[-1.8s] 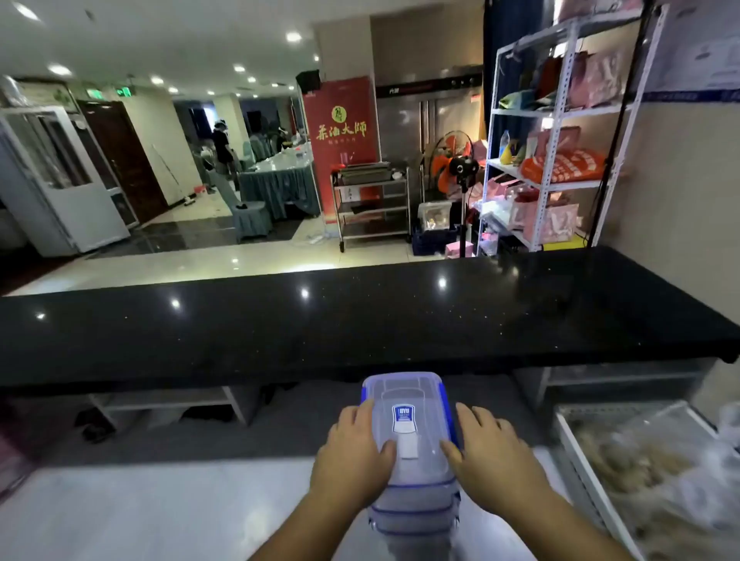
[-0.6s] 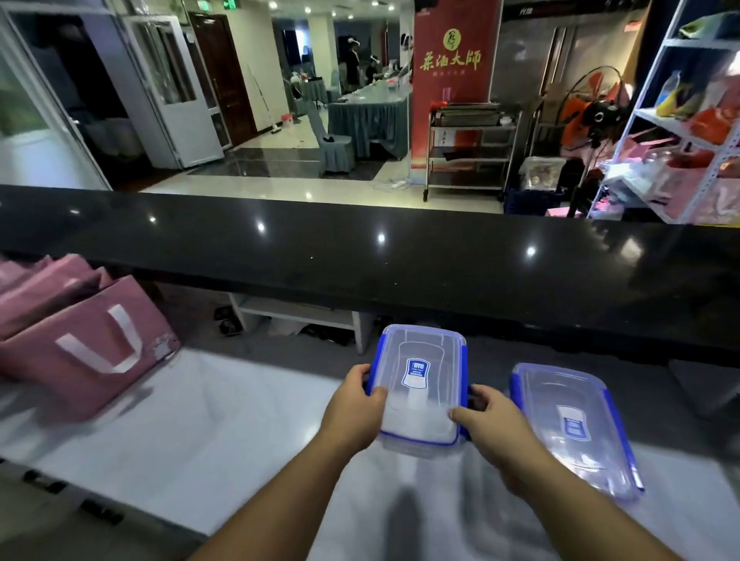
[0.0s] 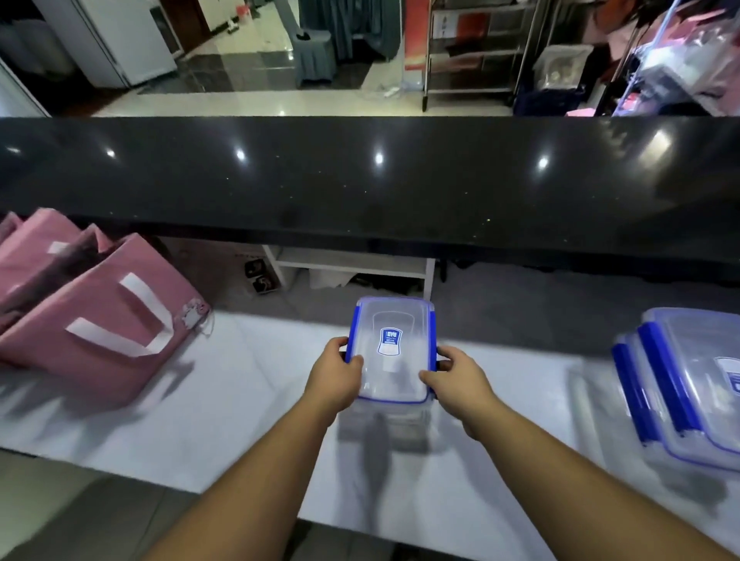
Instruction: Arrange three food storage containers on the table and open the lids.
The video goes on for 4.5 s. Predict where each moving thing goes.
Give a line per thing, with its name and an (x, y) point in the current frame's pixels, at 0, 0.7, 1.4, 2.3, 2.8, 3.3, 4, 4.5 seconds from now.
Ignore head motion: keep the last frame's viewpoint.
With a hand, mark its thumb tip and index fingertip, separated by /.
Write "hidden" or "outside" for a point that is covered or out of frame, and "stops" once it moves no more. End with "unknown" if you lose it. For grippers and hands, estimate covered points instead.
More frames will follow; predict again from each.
small clear container with blue clips: (392, 359) (373, 354) stops
small clear lid with blue rim: (392, 349) (373, 346) stops
medium clear container with blue clips: (708, 393) (708, 393) (708, 393) (732, 382) (576, 385) (550, 383) (557, 383) (557, 383)
medium clear lid with blue rim: (715, 376) (715, 376) (718, 383) outside (583, 375) (556, 373) stops
left hand: (354, 356)/(350, 341) (381, 338)/(376, 317) (694, 374)/(659, 363) (702, 361)/(681, 360) (546, 372)/(546, 369) (519, 368)/(503, 356) (383, 343)/(382, 331) (329, 339)/(325, 335)
right hand: (423, 376)/(430, 350) (458, 352)/(464, 332) outside outside (633, 387)/(622, 377) (604, 388)/(600, 380) (454, 354)/(454, 342) (412, 354)/(417, 349)

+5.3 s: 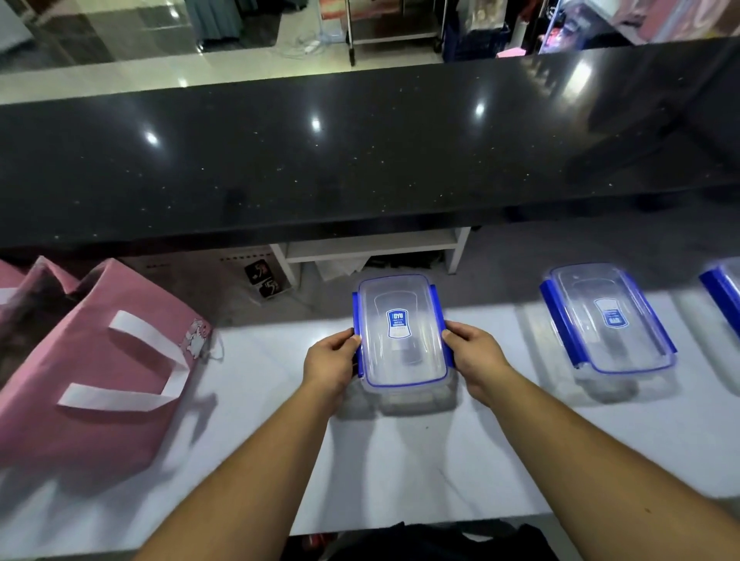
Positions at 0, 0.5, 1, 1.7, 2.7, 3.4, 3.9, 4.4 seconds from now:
small clear lid with blue rim: (400, 330) (400, 332) (396, 328) (420, 469) (393, 458) stops
left hand: (355, 341)/(360, 334) (346, 343)/(344, 333) (362, 348)/(366, 339) (345, 454)/(366, 465) (327, 436)/(331, 437) (553, 340)/(552, 344) (566, 330)/(551, 330) (551, 344)/(558, 349)
right hand: (445, 335)/(435, 325) (455, 336)/(443, 333) (443, 334)/(436, 328) (471, 503)/(450, 486) (492, 420)/(487, 409) (693, 331)/(676, 325) (657, 327)/(645, 327) (669, 330)/(652, 337)

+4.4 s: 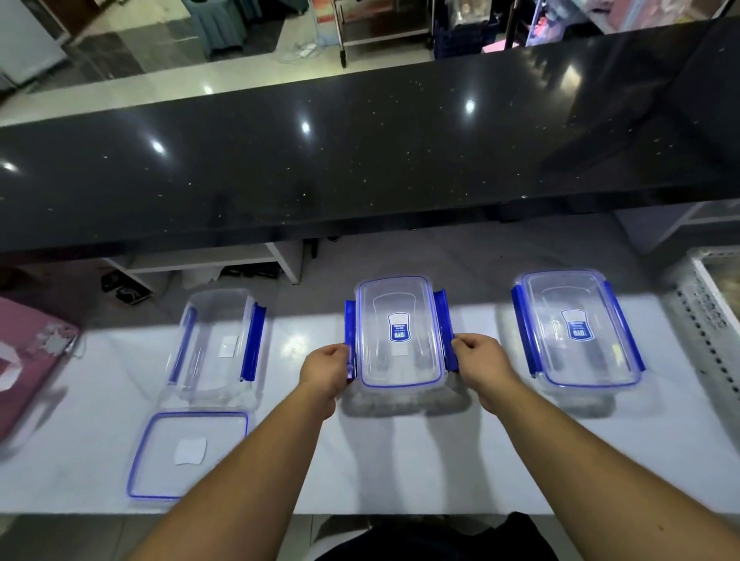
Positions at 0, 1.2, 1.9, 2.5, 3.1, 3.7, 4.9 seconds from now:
medium clear lid with blue rim: (399, 331) (364, 401) (385, 453) (384, 442) stops
large clear container with blue clips: (575, 337) (575, 337) (575, 337) (575, 337) (575, 337) (574, 334) (585, 325)
left hand: (345, 354)/(357, 359) (322, 395)/(331, 396) (323, 465)/(323, 452) (339, 420)/(345, 405) (517, 335)/(513, 329) (535, 329)/(531, 325) (569, 369)/(555, 354)
right hand: (457, 344)/(441, 351) (411, 429)/(400, 412) (450, 483)/(449, 455) (492, 449)/(489, 421) (634, 343)/(627, 327) (631, 333)/(620, 331) (676, 351)/(672, 338)

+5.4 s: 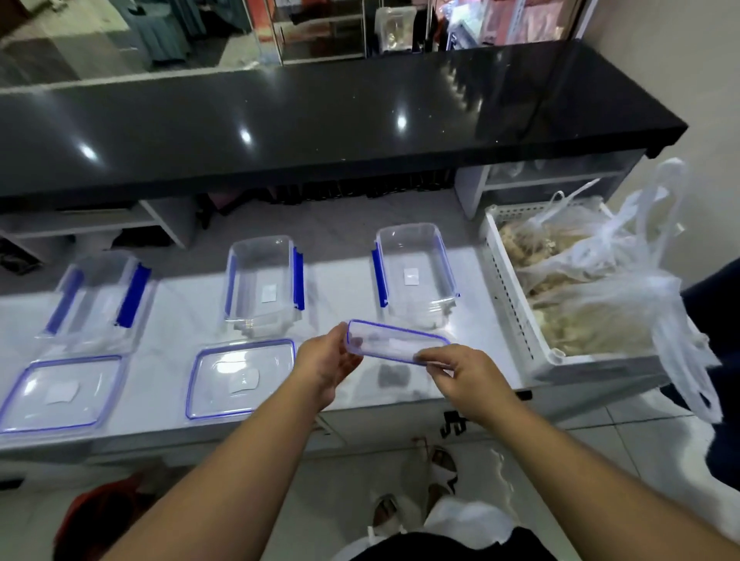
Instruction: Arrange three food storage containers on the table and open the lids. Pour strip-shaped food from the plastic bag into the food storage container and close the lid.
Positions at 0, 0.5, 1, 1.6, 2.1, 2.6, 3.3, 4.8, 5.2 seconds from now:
large clear lid with blue rim: (395, 344) (402, 362) (412, 358) stops
translucent white plastic bag: (584, 254) (584, 254) (584, 254) (564, 263) (548, 282) (557, 257) (540, 244) (526, 268) (526, 268)
yellowish strip-shaped food: hidden hidden hidden hidden hidden (615, 257) (606, 242) (589, 263) (587, 265)
left hand: (345, 327)/(355, 337) (345, 369)/(348, 369) (365, 334)/(366, 327) (538, 246)/(539, 242) (597, 254)/(587, 239) (639, 189)/(635, 183) (587, 149)/(586, 155) (578, 172)/(573, 182) (568, 189)/(562, 184)
right hand: (430, 368)/(414, 358) (452, 372)/(454, 358) (481, 340)/(474, 318) (671, 230)/(653, 212) (616, 259)/(616, 264) (654, 180)/(639, 180) (669, 161)/(654, 162) (636, 200)/(627, 213) (626, 199)/(622, 196)

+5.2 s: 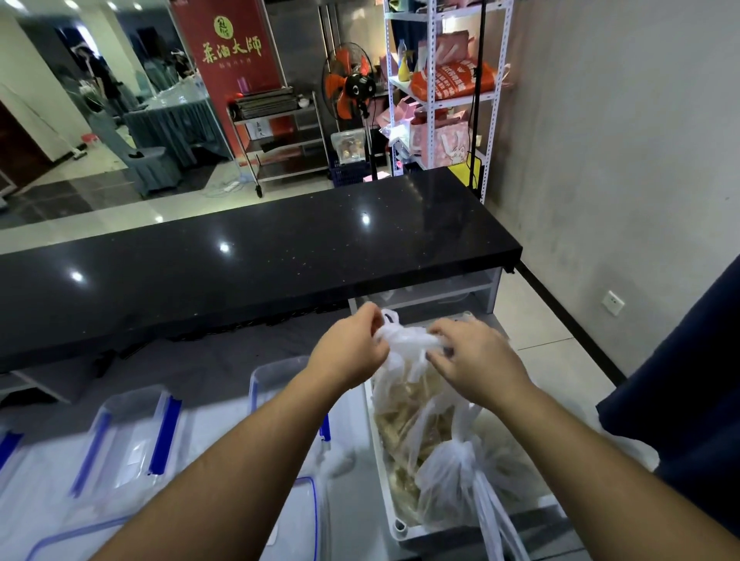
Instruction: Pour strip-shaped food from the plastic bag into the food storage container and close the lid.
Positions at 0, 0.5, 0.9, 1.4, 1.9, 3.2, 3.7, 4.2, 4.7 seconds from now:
translucent white plastic bag: (410, 393) (412, 355) (404, 354) (401, 351) (389, 306) (293, 348) (281, 364) (280, 367) (208, 378)
yellowish strip-shaped food: (407, 419) (409, 395) (409, 398) (412, 400) (403, 374) (291, 369) (234, 395) (255, 406) (157, 408)
left hand: (384, 335)/(380, 329) (343, 274)/(341, 274) (381, 250)/(390, 269) (390, 231)/(391, 256) (371, 143)/(387, 167) (164, 268)/(180, 274) (201, 336)/(217, 341) (260, 404)/(266, 407) (205, 345)/(229, 323)
right hand: (432, 345)/(433, 340) (463, 286)/(460, 302) (419, 283)/(417, 299) (410, 285)/(419, 281) (432, 390)/(435, 338) (394, 317)/(404, 335) (346, 280)/(358, 299) (249, 274)/(272, 288) (203, 288)/(234, 311)

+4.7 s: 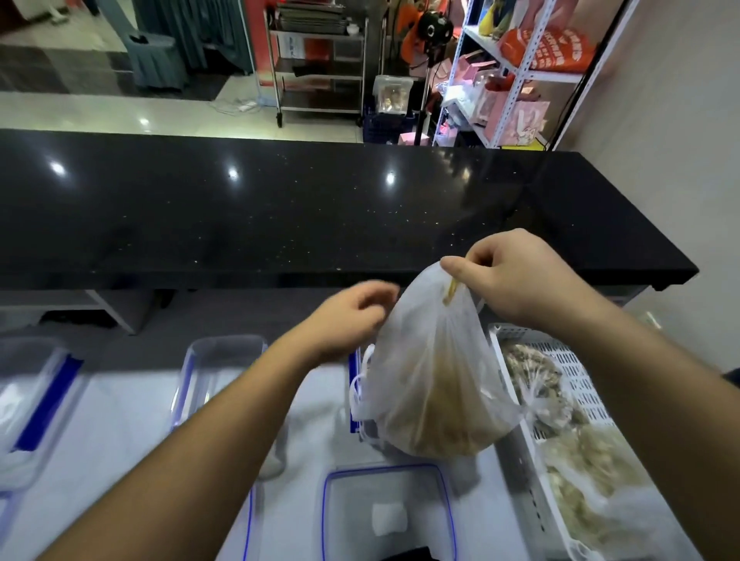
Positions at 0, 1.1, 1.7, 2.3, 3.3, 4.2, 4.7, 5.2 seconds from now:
translucent white plastic bag: (437, 370) (455, 397) (436, 407) (427, 376) (450, 367) (442, 360) (455, 341) (448, 333)
yellowish strip-shaped food: (439, 414) (452, 433) (447, 438) (444, 421) (429, 444) (429, 444) (429, 444) (401, 410)
left hand: (389, 318)/(402, 294) (447, 350)/(456, 313) (474, 338)/(468, 339) (417, 281)/(435, 270) (484, 356)/(471, 289) (468, 316)/(459, 310) (386, 324)/(380, 320) (377, 415)/(368, 415)
right hand: (442, 256)/(475, 292) (480, 401)/(475, 373) (468, 400)/(465, 366) (517, 420)/(506, 415) (507, 306)/(481, 313) (491, 302)/(483, 292) (471, 321)/(465, 323) (468, 313)/(457, 326)

